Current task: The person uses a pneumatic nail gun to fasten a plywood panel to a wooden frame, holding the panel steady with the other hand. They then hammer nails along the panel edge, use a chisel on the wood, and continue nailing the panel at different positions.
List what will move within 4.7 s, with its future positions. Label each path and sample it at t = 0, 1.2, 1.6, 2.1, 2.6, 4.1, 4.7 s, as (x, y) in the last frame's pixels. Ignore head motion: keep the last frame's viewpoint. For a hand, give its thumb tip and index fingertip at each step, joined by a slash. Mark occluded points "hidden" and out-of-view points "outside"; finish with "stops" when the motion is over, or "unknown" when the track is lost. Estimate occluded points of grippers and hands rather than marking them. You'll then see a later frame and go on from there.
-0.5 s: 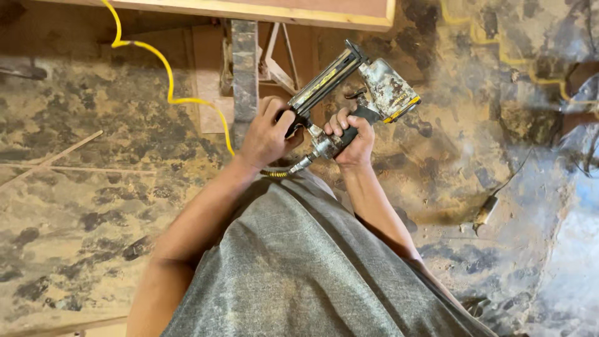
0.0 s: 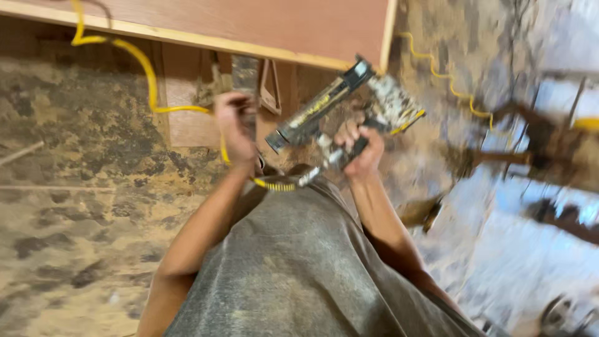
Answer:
pneumatic nail gun: (360, 108) hidden (243, 29) (275, 32) (290, 34) (341, 12) (352, 15)
yellow coiled air hose: (183, 109) (247, 121) (252, 116) (269, 112) (276, 109) (291, 97) (296, 99)
left hand: (247, 106)/(255, 97) (249, 113)/(245, 126) (252, 111)/(247, 124) (268, 108)/(262, 119) (274, 105)/(268, 117) (287, 92)/(280, 104) (291, 93)/(284, 105)

